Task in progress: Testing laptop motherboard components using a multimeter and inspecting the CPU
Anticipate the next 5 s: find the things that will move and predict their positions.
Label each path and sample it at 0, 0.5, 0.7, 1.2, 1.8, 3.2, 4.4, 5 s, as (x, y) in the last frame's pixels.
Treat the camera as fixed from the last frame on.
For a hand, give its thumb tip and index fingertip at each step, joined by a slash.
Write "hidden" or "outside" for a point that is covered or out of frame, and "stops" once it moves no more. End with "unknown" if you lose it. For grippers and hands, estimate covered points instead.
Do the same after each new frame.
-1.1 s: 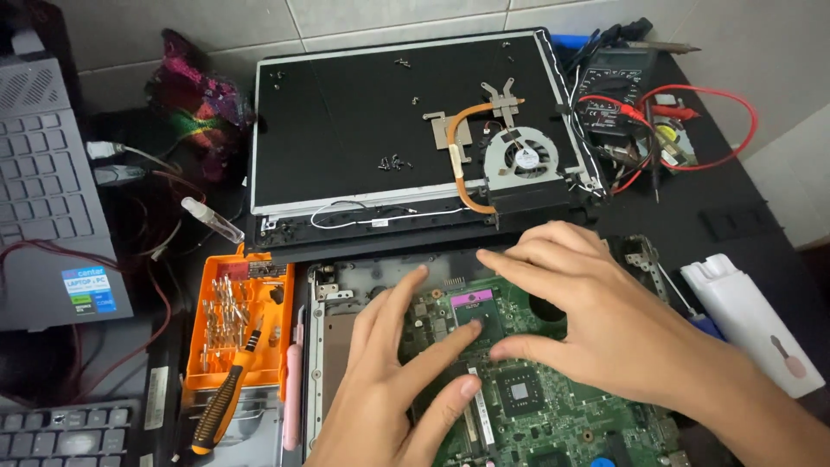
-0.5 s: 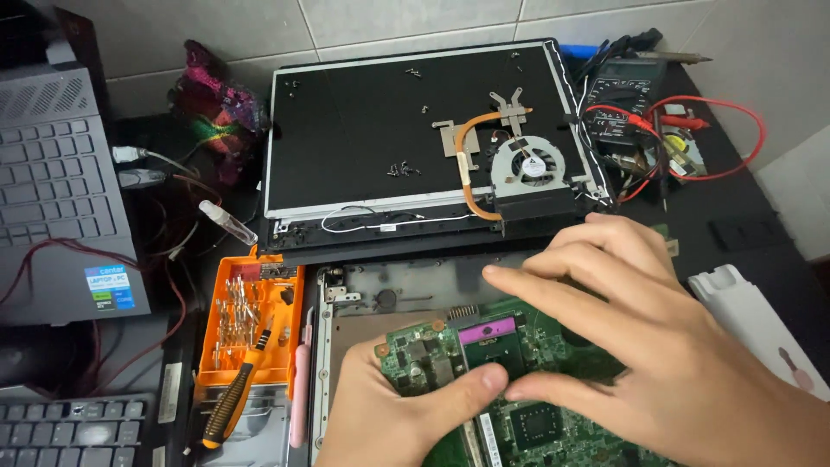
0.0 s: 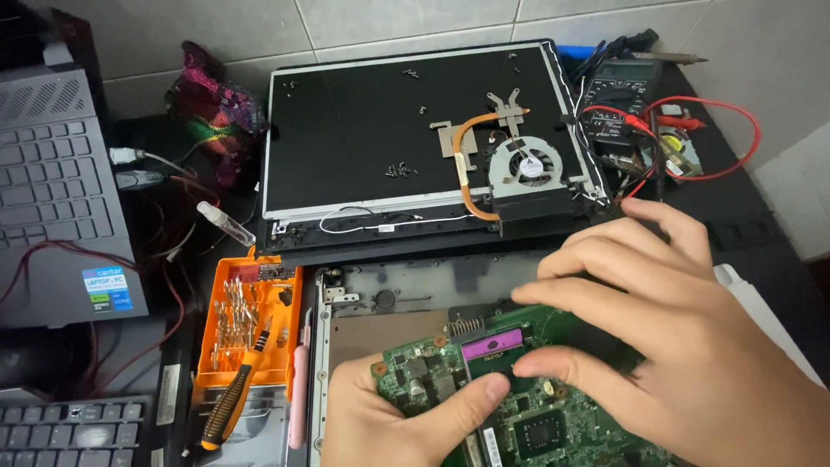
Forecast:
left hand: (506, 376)/(497, 348) (505, 373)/(499, 347) (507, 375)/(501, 348) (518, 381)/(501, 343) (513, 381)/(492, 365) (500, 366)/(495, 351) (493, 367)/(484, 346) (497, 369)/(486, 345)
right hand: (525, 367)/(522, 309) (509, 355)/(531, 329) (505, 354)/(531, 327) (501, 353)/(523, 325) (501, 363)/(518, 327) (489, 354)/(511, 330) (488, 333)/(501, 325) (484, 346)/(499, 330)

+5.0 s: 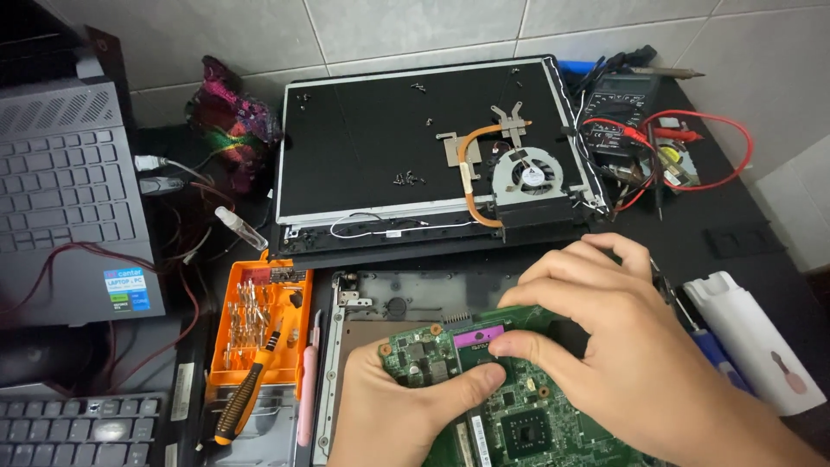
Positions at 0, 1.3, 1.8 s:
left hand: (501, 368)/(490, 346) (447, 365)/(383, 290) (523, 445)/(486, 349)
right hand: (488, 345)/(503, 330) (477, 332)/(486, 317) (475, 327)/(482, 306)

